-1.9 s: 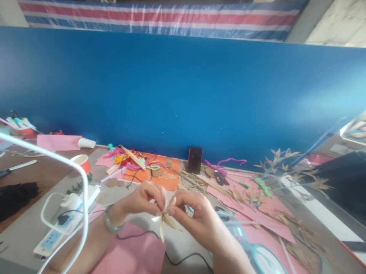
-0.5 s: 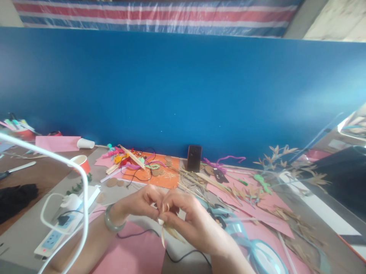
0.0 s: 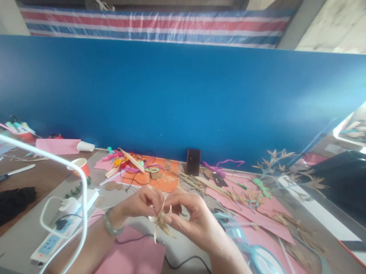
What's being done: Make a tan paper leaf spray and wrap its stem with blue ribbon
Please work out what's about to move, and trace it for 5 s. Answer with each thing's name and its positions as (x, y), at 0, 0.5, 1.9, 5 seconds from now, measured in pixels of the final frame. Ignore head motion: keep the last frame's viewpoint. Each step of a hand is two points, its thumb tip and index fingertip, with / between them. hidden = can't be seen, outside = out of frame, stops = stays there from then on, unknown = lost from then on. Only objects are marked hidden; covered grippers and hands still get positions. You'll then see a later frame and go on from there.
tan paper leaf cluster: (160, 221) (157, 216) (159, 219) outside
left hand: (160, 222)/(153, 218) (158, 214)/(153, 214) (155, 218)/(153, 218) (152, 264)/(155, 263)
right hand: (163, 217)/(163, 217) (194, 200)/(190, 198) (227, 246)/(231, 247) unknown

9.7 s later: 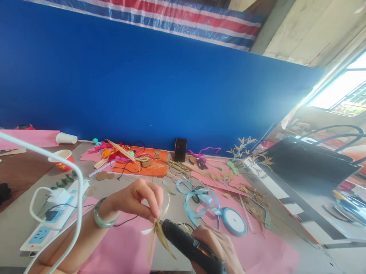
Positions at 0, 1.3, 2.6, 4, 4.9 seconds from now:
tan paper leaf cluster: (157, 226) (157, 223) (159, 183) (167, 189) (169, 197)
black hot glue gun: (194, 246) (194, 243) (202, 199) (205, 203) (205, 203)
left hand: (155, 225)/(156, 221) (155, 220)/(156, 217) (158, 193)/(152, 193) (163, 189)/(159, 193) (165, 197)/(164, 198)
right hand: (197, 251)/(192, 244) (192, 245)/(190, 244) (199, 201)/(199, 192) (167, 207)/(164, 194) (165, 199)/(164, 201)

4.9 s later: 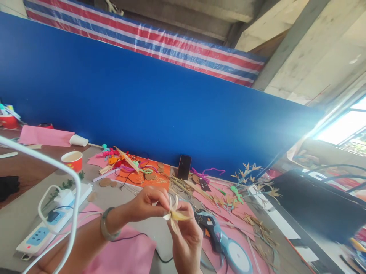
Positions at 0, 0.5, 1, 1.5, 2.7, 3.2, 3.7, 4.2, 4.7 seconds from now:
tan paper leaf cluster: (174, 215) (174, 218) (173, 220) (173, 213) (168, 194) (167, 187) (167, 181) (166, 180) (166, 201)
left hand: (170, 214)/(168, 215) (170, 217)/(167, 218) (169, 219)/(167, 219) (170, 214)/(168, 215) (158, 202)/(159, 198) unknown
right hand: (170, 215)/(169, 218) (170, 218)/(171, 225) (170, 218)/(172, 230) (170, 213)/(170, 220) (164, 202)/(165, 202) (117, 184)/(110, 175) unknown

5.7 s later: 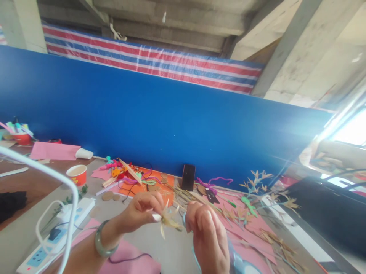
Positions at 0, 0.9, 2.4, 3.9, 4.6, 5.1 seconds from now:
tan paper leaf cluster: (166, 219) (170, 233) (170, 254) (168, 228) (168, 221) (170, 210)
left hand: (162, 218)/(159, 219) (165, 229)/(164, 230) (165, 248)/(165, 247) (165, 229)/(163, 229) (165, 222)/(160, 222) (165, 209)/(165, 210)
right hand: (205, 211)/(196, 230) (180, 219)/(181, 213) (161, 230)/(164, 238) (171, 216)/(173, 220) (174, 208)/(176, 218) (182, 211)/(182, 216)

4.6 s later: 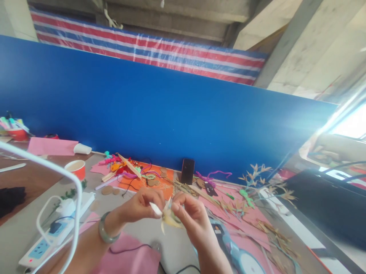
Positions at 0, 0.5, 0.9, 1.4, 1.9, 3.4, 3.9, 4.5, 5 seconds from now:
tan paper leaf cluster: (166, 215) (169, 205) (163, 201) (162, 202) (169, 211) (162, 198) (163, 189) (171, 174) (190, 192)
left hand: (163, 216)/(158, 216) (163, 203)/(164, 204) (160, 200)/(158, 204) (159, 201)/(157, 205) (164, 209)/(165, 210) (158, 196)/(159, 198) (159, 192)/(158, 196) (169, 179)/(167, 181) (186, 194)/(185, 196)
right hand: (173, 203)/(175, 212) (181, 205)/(181, 210) (175, 200)/(177, 210) (170, 205)/(168, 213) (175, 202)/(177, 213) (163, 209)/(166, 223) (155, 203)/(155, 218) (189, 245)/(188, 246) (195, 189)/(193, 194)

